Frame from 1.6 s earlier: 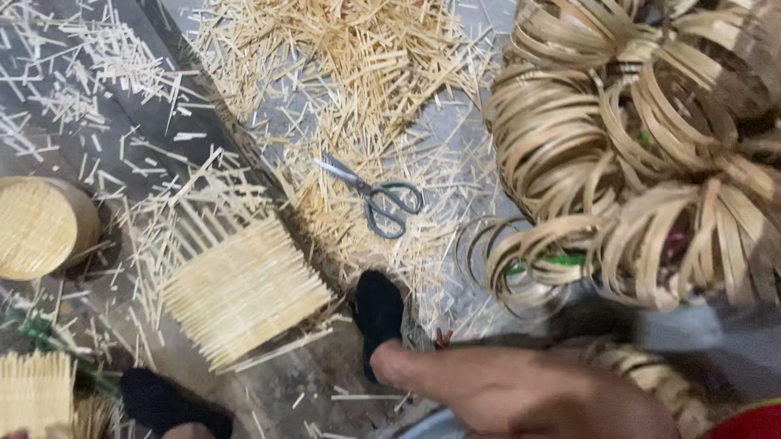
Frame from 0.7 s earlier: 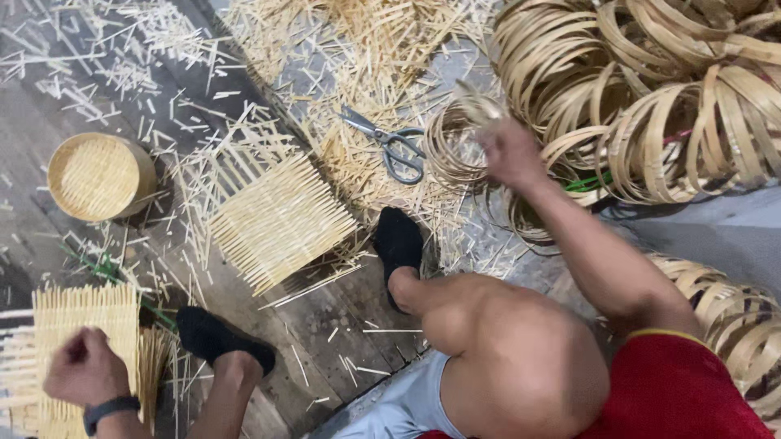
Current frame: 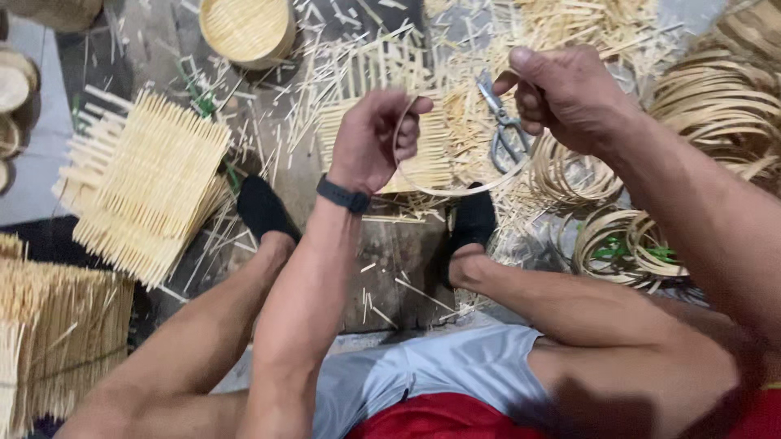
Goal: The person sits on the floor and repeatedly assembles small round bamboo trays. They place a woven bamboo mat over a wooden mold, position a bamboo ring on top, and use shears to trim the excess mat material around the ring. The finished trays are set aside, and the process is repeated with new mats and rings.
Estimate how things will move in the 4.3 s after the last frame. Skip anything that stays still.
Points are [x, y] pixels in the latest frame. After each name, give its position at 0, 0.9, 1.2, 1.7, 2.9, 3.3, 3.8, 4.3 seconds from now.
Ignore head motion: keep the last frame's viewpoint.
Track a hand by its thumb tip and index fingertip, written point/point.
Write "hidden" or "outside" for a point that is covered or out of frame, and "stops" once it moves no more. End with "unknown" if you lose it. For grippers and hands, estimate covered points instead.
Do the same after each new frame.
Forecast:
bamboo ring: [464, 128] [399, 110] [426, 185] [426, 199] [390, 140] stops
left hand: [395, 84]/[408, 108] [374, 135]/[384, 111] [377, 135]/[399, 129] [341, 97]/[381, 157] [340, 137]/[338, 132] [344, 144]/[337, 140] [344, 153]/[334, 146] [342, 154]/[335, 151]
right hand: [515, 50]/[505, 89] [440, 97]/[442, 87] [393, 133]/[396, 118] [391, 156]/[395, 151] [433, 125]/[435, 116] [434, 128]/[434, 118] [430, 127]/[432, 121] [427, 132]/[430, 128]

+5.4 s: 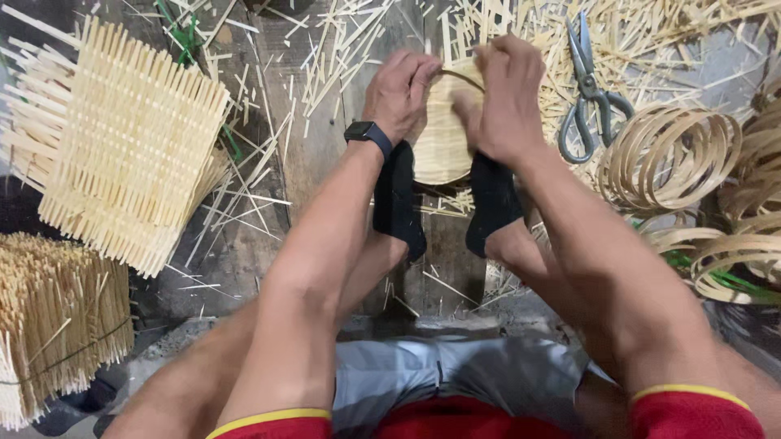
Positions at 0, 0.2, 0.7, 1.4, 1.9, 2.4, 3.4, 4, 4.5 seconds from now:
metal shears: [588, 88] [588, 88] [588, 88] [580, 97] [579, 147] [543, 107] [529, 89] [541, 99] [527, 99]
round wooden mold: hidden hidden [437, 151] [455, 116] [466, 111] [466, 114] [478, 113] [464, 113] [476, 119]
woven bamboo mat: [444, 124] [445, 129] [454, 154] [524, 105] [541, 115] [539, 126] [495, 50] [489, 55] [468, 65]
left hand: [433, 65]/[434, 65] [433, 63]/[429, 70] [433, 120]/[424, 91] [475, 151]/[445, 82] [450, 144]/[475, 88] [462, 155]/[458, 73] [469, 148]/[469, 78] [491, 141]/[451, 72] [475, 155]/[475, 84]
right hand: [444, 113]/[459, 83] [464, 66]/[471, 95] [654, 73]/[664, 87] [574, 153]/[594, 129] [560, 164]/[588, 151] [547, 128]/[579, 110] [548, 118]/[576, 109] [540, 127]/[581, 102] [541, 123]/[577, 105]

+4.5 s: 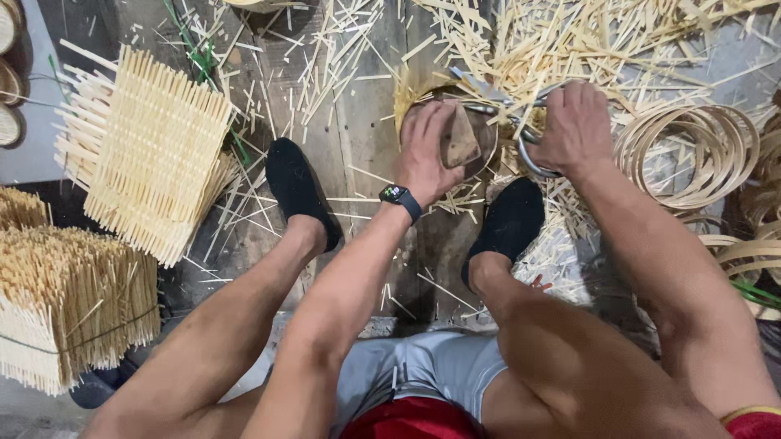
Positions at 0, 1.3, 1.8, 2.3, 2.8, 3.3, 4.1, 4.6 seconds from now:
metal shears: [512, 112] [520, 112] [586, 87] [594, 90] stops
round wooden mold: [454, 137] [452, 137] [456, 151] [459, 155] [457, 149] [457, 138] [466, 159] [537, 171]
woven bamboo mat: [412, 98] [491, 130] hidden hidden hidden hidden [458, 126] [400, 132]
bamboo ring: hidden hidden [457, 148] [461, 150] [458, 149] [457, 138] [458, 133] [400, 134]
left hand: [458, 170]/[449, 105] [435, 161]/[472, 115] [442, 110]/[424, 92] [447, 105]/[441, 99] [417, 153]/[416, 152] [433, 167]/[437, 165] [424, 143]/[428, 129] [429, 136]/[403, 113]
right hand: [533, 134]/[569, 115] [545, 134]/[569, 123] [550, 137]/[584, 111] [492, 130]/[496, 132] [496, 162]/[497, 163] [486, 165]/[488, 171] [475, 166]/[476, 158] [564, 167]/[548, 162]

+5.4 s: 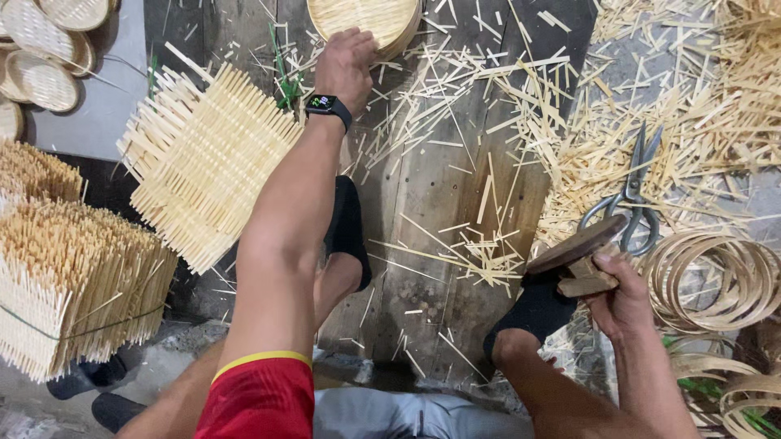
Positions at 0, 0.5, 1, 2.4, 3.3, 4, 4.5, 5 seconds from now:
round wooden mold: [578, 254] [552, 232] [486, 208] hidden hidden hidden hidden hidden
woven bamboo mat: [364, 12] [365, 34] stops
bamboo ring: [364, 12] [365, 34] stops
woven bamboo mat: [214, 161] [214, 161] [214, 161] [472, 212] [491, 226] [482, 242] stops
bamboo ring: hidden hidden hidden hidden hidden [713, 292] [767, 296] [636, 334]
left hand: [362, 51]/[376, 42] [409, 89]/[402, 65] [381, 169]/[366, 140] [378, 194]/[373, 183] [424, 209]/[418, 195] [408, 196]/[372, 165] [381, 180]/[345, 151] [588, 272]/[596, 259]
right hand: [602, 257]/[585, 242] [576, 247]/[553, 219] [530, 213]/[521, 221] [531, 225]/[534, 214] [527, 226]/[534, 217] [707, 345]/[702, 322] [720, 288]/[723, 287] [713, 334]/[737, 306]

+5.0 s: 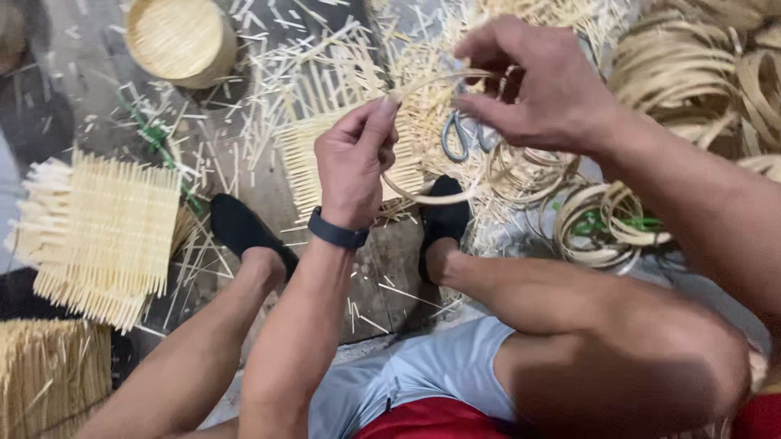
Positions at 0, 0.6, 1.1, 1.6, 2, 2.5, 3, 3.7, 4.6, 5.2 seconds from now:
woven bamboo mat: [317, 159] [317, 159] [317, 159] [317, 159] [317, 159] [317, 159] [317, 159] [317, 159] [348, 128] [344, 134]
bamboo ring: [442, 137] [399, 218] [359, 139] [361, 138] [341, 124] [355, 153] stops
left hand: [394, 114]/[401, 107] [294, 105]/[335, 168] [269, 118]/[299, 125] [283, 116]/[305, 137] [271, 125]/[285, 147] [309, 167]/[305, 165] [314, 168]/[306, 162] [311, 165]/[305, 161] [337, 111]/[339, 108] [341, 108]/[336, 125]
right hand: [462, 96]/[464, 70] [342, 159]/[367, 163] [413, 67]/[391, 98] [408, 82]/[407, 118] [403, 101]/[394, 114] [393, 136]/[396, 129] [396, 140]/[402, 134] [398, 143]/[401, 138] [353, 193]/[344, 147] [358, 95]/[364, 115]

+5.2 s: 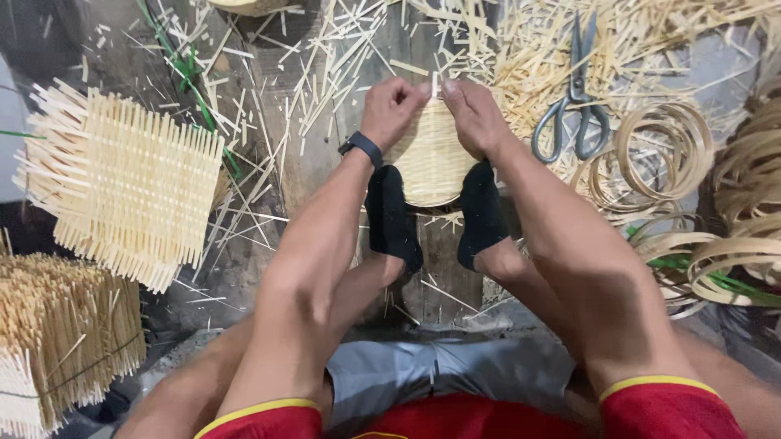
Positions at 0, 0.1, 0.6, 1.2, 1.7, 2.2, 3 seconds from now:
metal shears: [576, 91] [576, 91] [576, 91] [588, 147] [513, 202] [515, 165] [512, 142]
round wooden mold: hidden hidden [421, 161] [428, 152] [436, 163] [453, 168] [445, 157]
woven bamboo mat: [432, 149] [443, 164] [495, 229] [505, 180] [510, 191] [513, 207] [475, 139]
left hand: [426, 89]/[411, 105] [429, 93]/[411, 106] [410, 205]/[422, 199] [449, 174]/[418, 127] [449, 197]/[420, 139] [458, 198]/[435, 144] [459, 184]/[429, 134]
right hand: [453, 83]/[450, 103] [484, 68]/[466, 84] [557, 179]/[575, 162] [556, 171]/[560, 166] [496, 212]/[500, 217] [516, 184]/[546, 162] [518, 165]/[550, 141]

